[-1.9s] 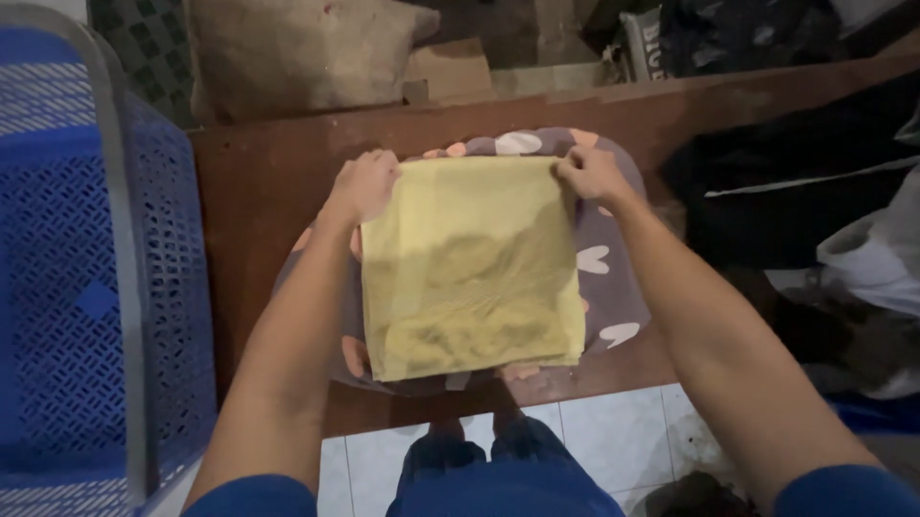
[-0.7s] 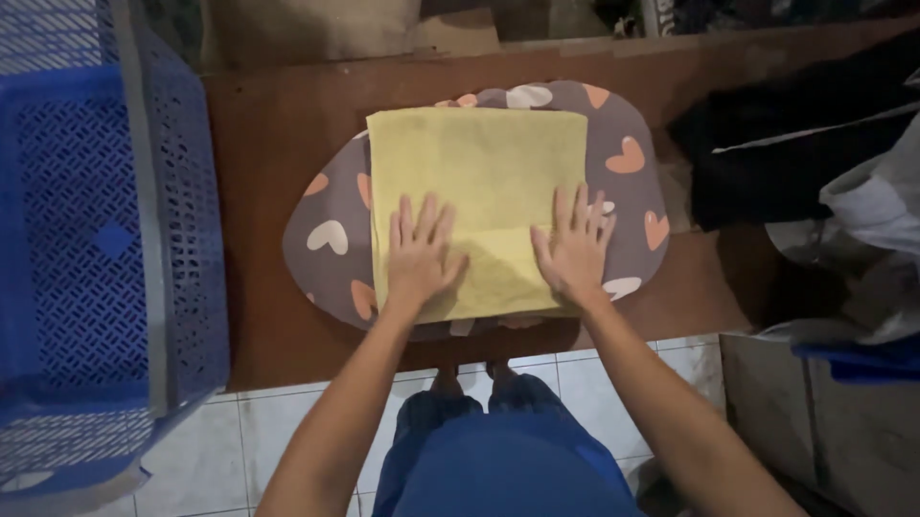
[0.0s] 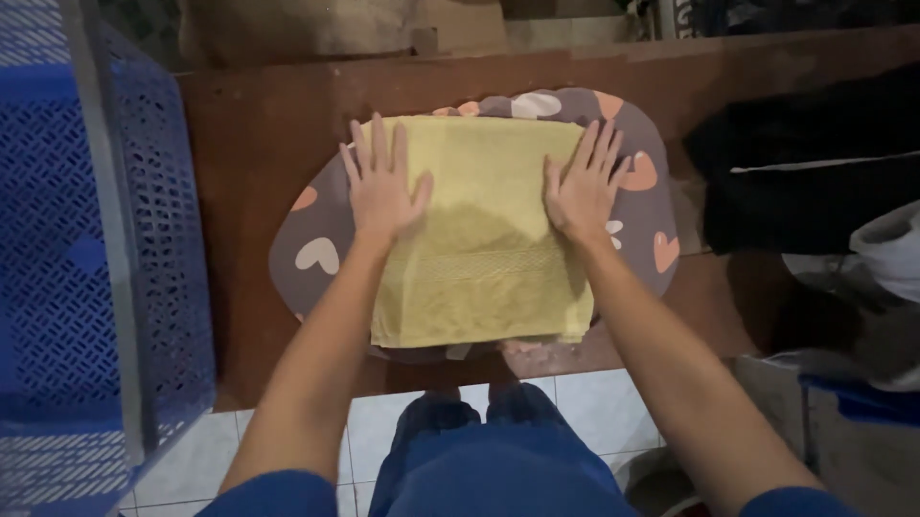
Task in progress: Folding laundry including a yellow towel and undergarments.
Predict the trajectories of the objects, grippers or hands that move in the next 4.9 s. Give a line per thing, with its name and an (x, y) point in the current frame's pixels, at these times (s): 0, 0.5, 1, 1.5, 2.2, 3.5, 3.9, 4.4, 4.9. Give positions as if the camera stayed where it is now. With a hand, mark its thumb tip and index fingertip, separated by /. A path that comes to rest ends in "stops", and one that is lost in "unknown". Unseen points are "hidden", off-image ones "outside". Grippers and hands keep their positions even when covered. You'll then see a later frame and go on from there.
folded yellow towel: (479, 230) (480, 225) (481, 221) (484, 224) (21, 211) (98, 300) (80, 280) (97, 300) (77, 300)
left hand: (432, 181)/(403, 126) (430, 352)/(420, 281) (405, 286)/(389, 265) (390, 245)/(396, 220) outside outside outside (6, 363)/outside outside/(11, 349)
right hand: (548, 161)/(596, 121) (568, 330)/(561, 276) (563, 285)/(566, 257) (591, 257)/(578, 212) (153, 250)/(131, 148) (168, 347)/(177, 331) (149, 331)/(155, 298) (161, 354)/(169, 355) (128, 373)/(146, 372)

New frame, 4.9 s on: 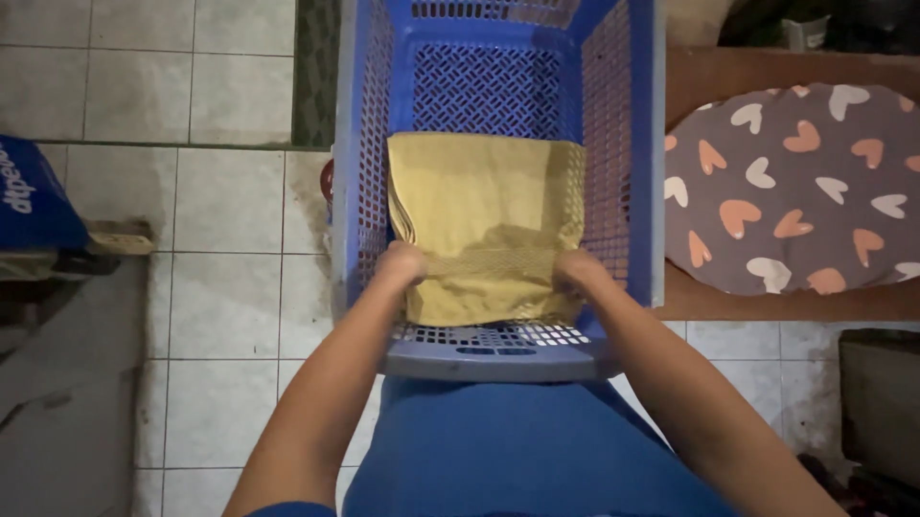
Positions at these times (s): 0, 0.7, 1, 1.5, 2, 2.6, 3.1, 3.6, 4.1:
folded yellow towel: (487, 227) (485, 233) (483, 236) (502, 251) stops
left hand: (412, 271)/(410, 265) (407, 290)/(402, 287) (409, 246)/(399, 234) (476, 234)/(452, 181) (469, 224)/(437, 182) (803, 301)/(844, 228) outside outside outside
right hand: (554, 295)/(561, 297) (565, 297)/(572, 295) (558, 274)/(561, 273) (497, 227)/(520, 180) (511, 220)/(550, 174) (827, 314)/(901, 284) outside outside outside

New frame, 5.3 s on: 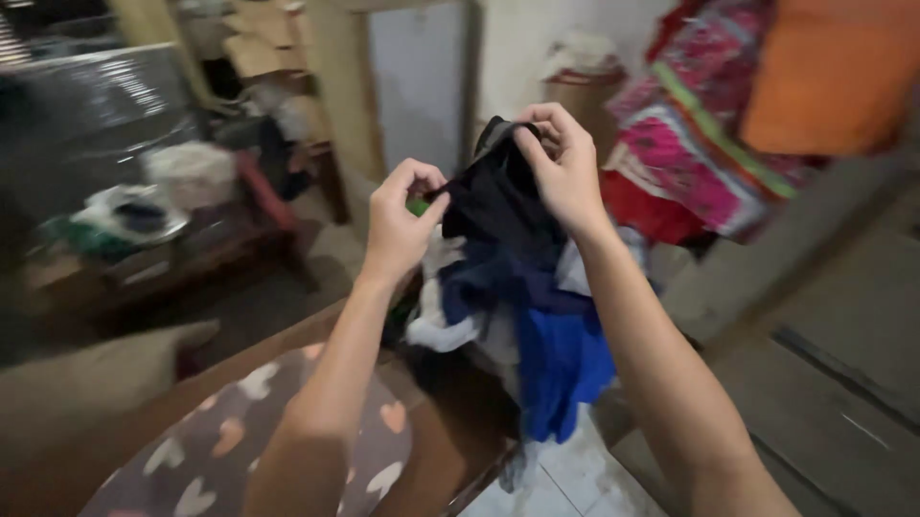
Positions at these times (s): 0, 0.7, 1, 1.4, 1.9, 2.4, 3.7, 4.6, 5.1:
black boxer briefs: (500, 194) (96, 489) outside outside (166, 505) outside (176, 483) (246, 514) outside
left hand: (442, 191)/(430, 180) (18, 415)/(3, 412) outside outside outside outside (93, 489)/(97, 480) outside outside
right hand: (521, 132)/(521, 123) (133, 479)/(111, 444) (177, 458)/(180, 445) (178, 397)/(184, 400) (306, 480)/(268, 491) outside (266, 423)/(261, 418) outside (294, 454)/(297, 442)

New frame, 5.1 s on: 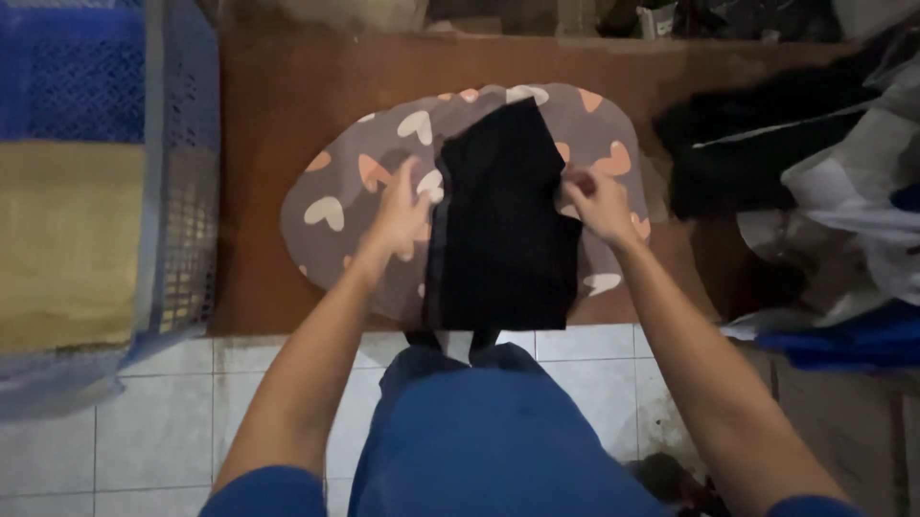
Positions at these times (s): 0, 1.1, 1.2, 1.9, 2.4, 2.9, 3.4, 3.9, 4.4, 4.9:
black boxer briefs: (502, 218) (506, 203) (503, 200) (503, 211) (504, 184) (506, 183) (506, 181) stops
left hand: (428, 192)/(415, 157) (435, 181)/(423, 175) (433, 190)/(414, 183) (441, 296)/(444, 283) (449, 233)/(443, 215) (453, 229)/(437, 214) (451, 223)/(435, 214) (432, 193)/(426, 189) (449, 240)/(430, 218) (444, 251)/(456, 225)
right hand: (568, 186)/(571, 173) (559, 180)/(584, 163) (563, 188)/(587, 168) (562, 290)/(557, 285) (558, 230)/(557, 221) (563, 208)/(562, 202) (569, 186)/(569, 201) (592, 174)/(588, 182) (570, 207)/(589, 194) (530, 266)/(528, 229)

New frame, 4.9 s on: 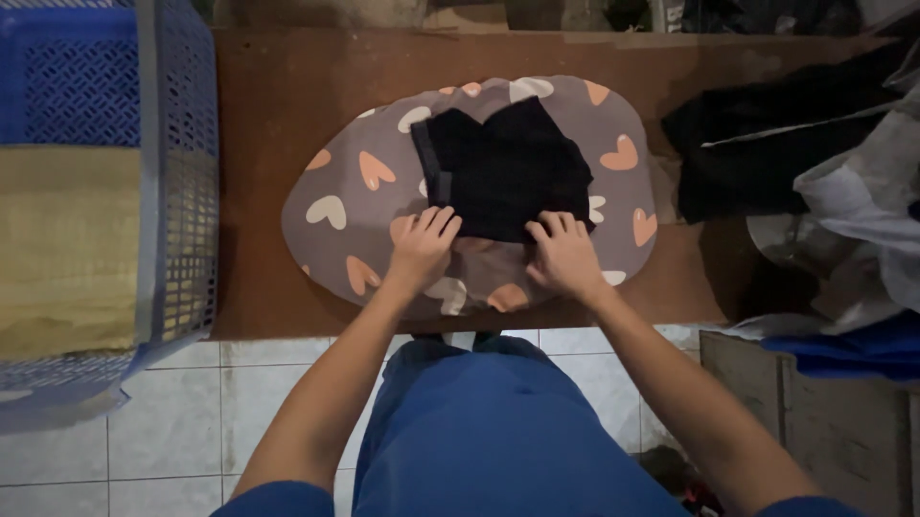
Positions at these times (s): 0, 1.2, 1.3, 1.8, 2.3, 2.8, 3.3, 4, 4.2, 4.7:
black boxer briefs: (506, 171) (459, 191) (444, 181) (459, 144) (469, 199) (455, 205) (445, 215) (491, 192) (500, 192) (506, 196)
left hand: (445, 247)/(457, 221) (405, 193)/(404, 167) (384, 157)/(381, 132) (391, 218)/(405, 199) (422, 266)/(401, 257) (415, 269)/(408, 266) (415, 271)/(405, 268) (488, 277)/(483, 254) (488, 279)/(495, 261) (480, 282)/(485, 259)
right hand: (532, 263)/(529, 225) (529, 137)/(523, 124) (527, 108)/(524, 94) (551, 225)/(534, 203) (507, 265)/(505, 253) (412, 159)/(403, 139) (371, 156)/(399, 135) (489, 133)/(497, 113) (529, 154)/(529, 124) (548, 163)/(551, 139)

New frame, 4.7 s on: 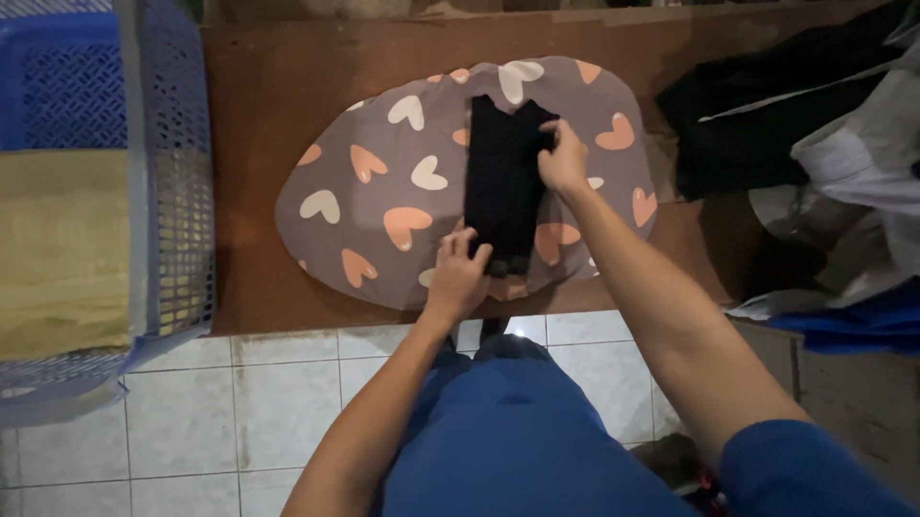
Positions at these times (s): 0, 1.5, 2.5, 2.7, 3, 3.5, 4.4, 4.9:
black boxer briefs: (506, 184) (526, 65) (524, 84) (497, 91) (456, 107) (529, 118) (565, 31) (497, 209)
left hand: (483, 272)/(486, 248) (510, 56)/(486, 13) (482, 13)/outside outside outside (506, 4)/outside (451, 113)/(457, 92) (441, 203)/(428, 175)
right hand: (547, 148)/(549, 124) outside outside (607, 4)/outside (543, 40)/(525, 3) outside outside (572, 186)/(584, 183)

